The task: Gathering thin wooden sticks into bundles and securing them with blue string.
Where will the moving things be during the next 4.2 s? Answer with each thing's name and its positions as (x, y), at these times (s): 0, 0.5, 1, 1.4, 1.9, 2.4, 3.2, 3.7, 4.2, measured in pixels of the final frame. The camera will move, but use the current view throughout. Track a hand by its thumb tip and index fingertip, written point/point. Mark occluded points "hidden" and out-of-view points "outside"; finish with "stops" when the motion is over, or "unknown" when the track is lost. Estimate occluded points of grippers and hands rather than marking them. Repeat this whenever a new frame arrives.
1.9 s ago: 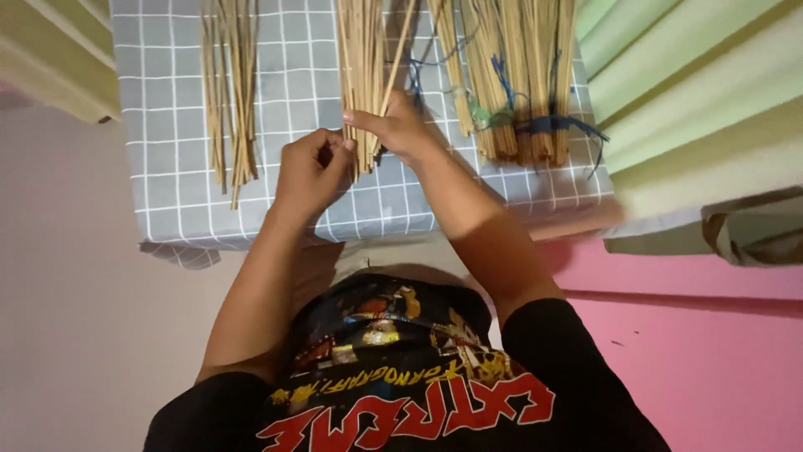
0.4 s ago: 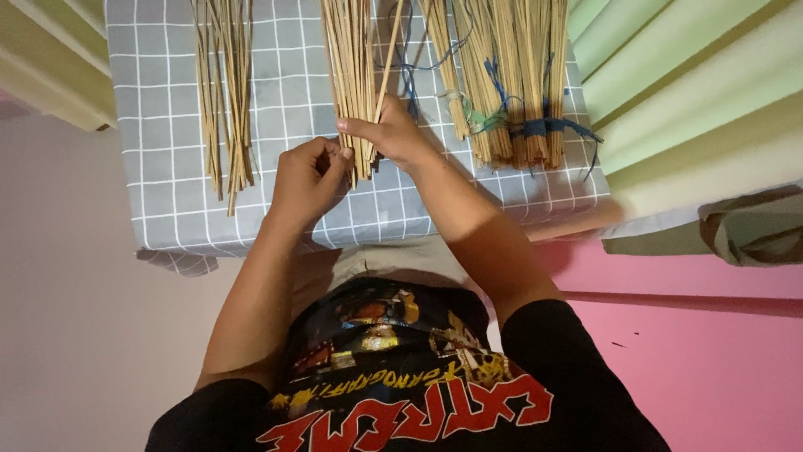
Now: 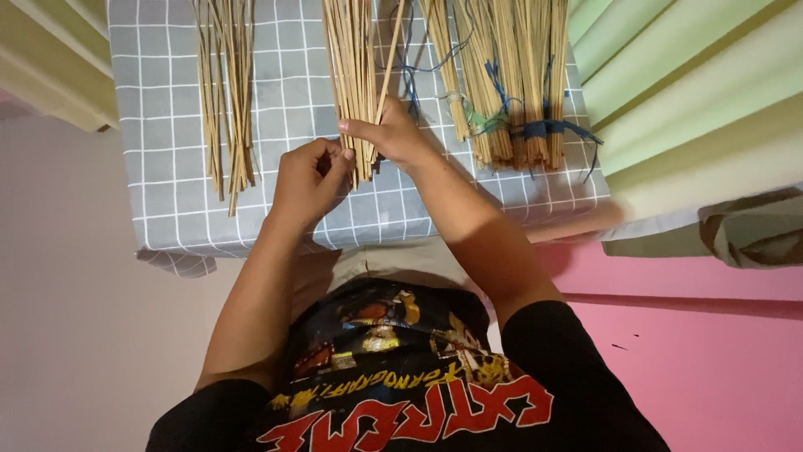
loose bunch of thin wooden sticks: (356, 75) (356, 74) (360, 73) (376, 67) (344, 107) (346, 127) (345, 122) stops
thin wooden stick: hidden hidden (339, 70) (271, 67) hidden hidden hidden hidden hidden
left hand: (349, 153)/(348, 162) (349, 153)/(347, 163) (346, 151)/(345, 160) (299, 135)/(306, 138) (281, 147)/(269, 142) (337, 144)/(330, 140) (332, 142)/(331, 145) (326, 148)/(331, 144) (322, 145)/(328, 142)
right hand: (344, 128)/(343, 111) (344, 130)/(343, 112) (345, 126)/(344, 109) (349, 111)/(351, 96) (328, 126)/(333, 127) (326, 126)/(331, 122) (325, 124)/(328, 130) (325, 123)/(324, 121) (325, 124)/(321, 118)

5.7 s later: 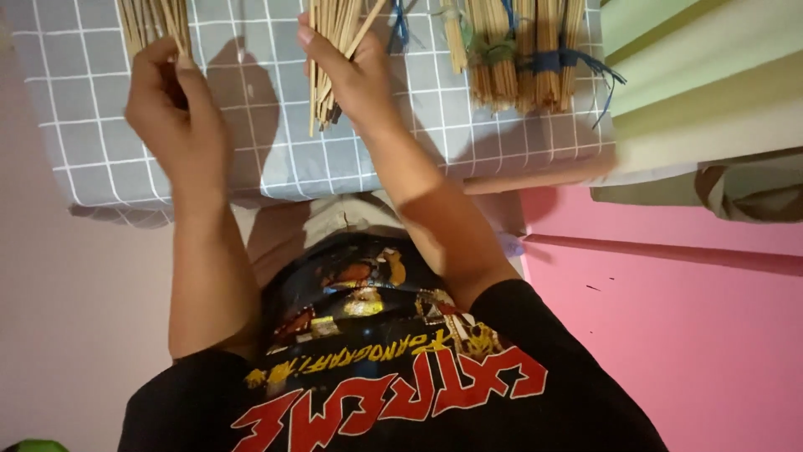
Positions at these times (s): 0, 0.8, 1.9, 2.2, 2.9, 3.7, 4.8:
loose bunch of thin wooden sticks: (335, 35) (324, 35) outside outside outside (338, 6) (312, 73)
left hand: (178, 59)/(182, 44) (314, 90)/(306, 82) (285, 87)/(290, 79) (281, 87)/(287, 77) (284, 89)/(287, 78) (181, 91)/(180, 78) (302, 92)/(292, 81)
right hand: (304, 35)/(301, 22) (294, 49)/(288, 34) (285, 45)/(293, 53) (287, 48)/(286, 40) (289, 49)/(288, 39) (303, 42)/(301, 34) (283, 58)/(292, 60)

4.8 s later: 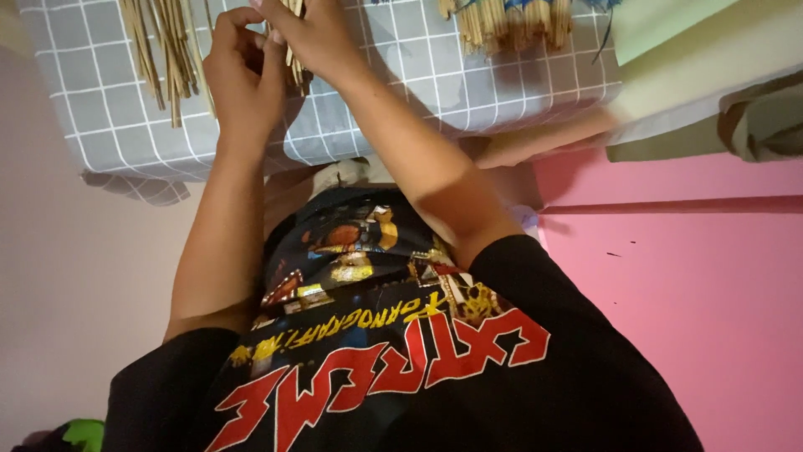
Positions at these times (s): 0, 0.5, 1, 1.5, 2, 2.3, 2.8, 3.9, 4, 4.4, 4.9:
loose bunch of thin wooden sticks: (290, 19) (288, 9) (288, 7) outside outside outside outside outside outside outside outside
left hand: (276, 33)/(266, 22) (274, 34)/(268, 22) (272, 30)/(270, 19) (228, 22)/(228, 1) (196, 43)/(202, 41) (273, 43)/(280, 38) (271, 43)/(282, 49) (268, 30)/(256, 10) (286, 28)/(280, 6) (274, 28)/(275, 3) (215, 24)/outside
right hand: (257, 2)/(268, 6) outside outside outside outside (262, 0)/outside (261, 2)/outside outside outside outside outside

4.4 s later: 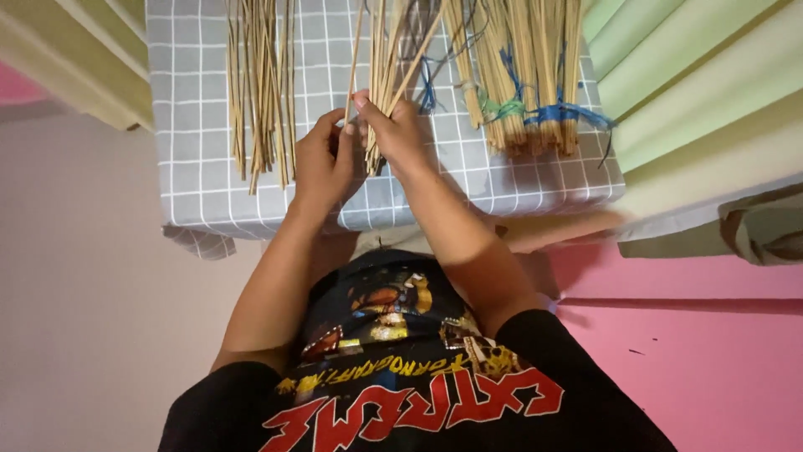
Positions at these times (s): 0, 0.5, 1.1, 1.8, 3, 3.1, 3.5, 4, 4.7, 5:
loose bunch of thin wooden sticks: (386, 63) (393, 42) (388, 52) (398, 49) (381, 61) (382, 61) (394, 57) (385, 61) (375, 59) (391, 55)
thin wooden stick: (354, 60) (288, 30) hidden hidden hidden hidden hidden hidden hidden hidden
left hand: (348, 128)/(351, 112) (306, 123)/(297, 98) (308, 128)/(295, 114) (339, 131)/(344, 121) (356, 138)/(363, 137) (350, 135)/(358, 134) (293, 125)/(288, 112) (287, 131)/(283, 122) (354, 137)/(357, 138) (290, 122)/(294, 130)
right hand: (359, 97)/(357, 102) (353, 102)/(355, 97) (352, 102)/(353, 104) (359, 98)/(360, 115) (353, 99)/(358, 123) (356, 97)/(358, 120) (365, 96)/(361, 100) (353, 101)/(351, 95) (350, 105)/(349, 100) (359, 99)/(359, 87)

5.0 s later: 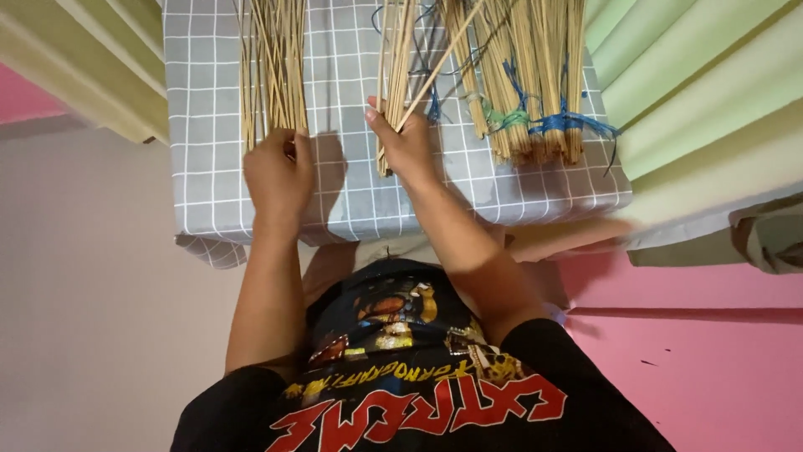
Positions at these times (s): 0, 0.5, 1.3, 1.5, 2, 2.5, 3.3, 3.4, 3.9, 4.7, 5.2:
loose bunch of thin wooden sticks: (398, 69) (394, 71) (372, 66) (392, 65) (390, 68) (393, 72) (393, 73) (384, 70) (395, 76) (395, 66) (412, 64)
thin wooden stick: hidden hidden (354, 70) (316, 65) hidden hidden hidden hidden hidden hidden hidden
left hand: (301, 135)/(304, 143) (328, 142)/(320, 140) (363, 154)/(366, 150) (323, 144)/(329, 140) (314, 145)/(312, 139) (375, 159)/(383, 159) (337, 144)/(334, 143) (375, 157)/(375, 154) (349, 156)/(356, 153) (356, 155)/(356, 148) (282, 140)/(283, 142)
right hand: (367, 111)/(368, 100) (357, 118)/(362, 112) (357, 114)/(352, 119) (375, 111)/(362, 109) (383, 105)/(374, 101) (382, 103)/(371, 99) (387, 108)/(374, 107) (378, 110)/(367, 103) (373, 109)/(363, 103) (375, 113)/(364, 105) (394, 101)/(373, 101)

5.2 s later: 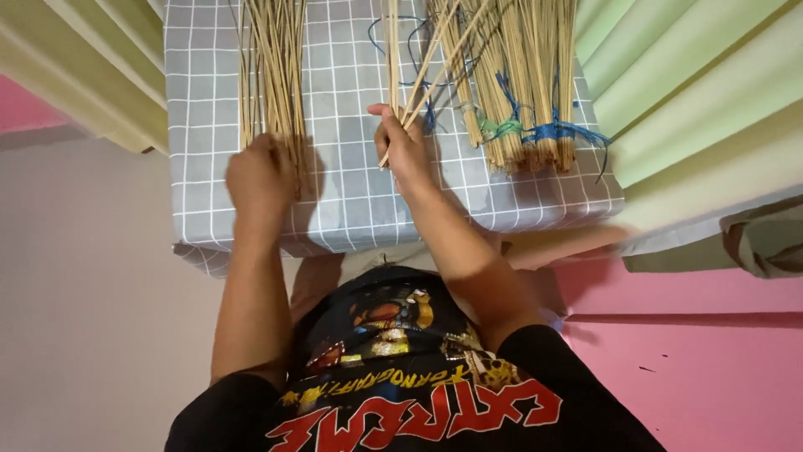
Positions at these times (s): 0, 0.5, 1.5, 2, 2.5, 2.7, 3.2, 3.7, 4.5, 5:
loose bunch of thin wooden sticks: (408, 73) (397, 77) (442, 76) (387, 77) (406, 77) (404, 75) (380, 75) (416, 77) (379, 80) (414, 83)
thin wooden stick: hidden hidden hidden hidden hidden hidden hidden hidden (342, 65) (273, 69)
left hand: (279, 147)/(281, 149) (336, 153)/(337, 152) (303, 164)/(300, 172) (343, 159)/(341, 153) (272, 144)/(272, 145) (280, 146)/(275, 143) (376, 166)/(382, 166) (280, 151)/(286, 163) (381, 164)/(384, 160) (285, 138)/(290, 144)
right hand: (390, 109)/(370, 109) (379, 119)/(362, 122) (409, 107)/(395, 111) (367, 121)/(357, 126) (390, 109)/(371, 107) (386, 110)/(366, 110) (371, 119)/(345, 111) (398, 108)/(376, 110) (368, 120)/(340, 109) (397, 107)/(375, 109)

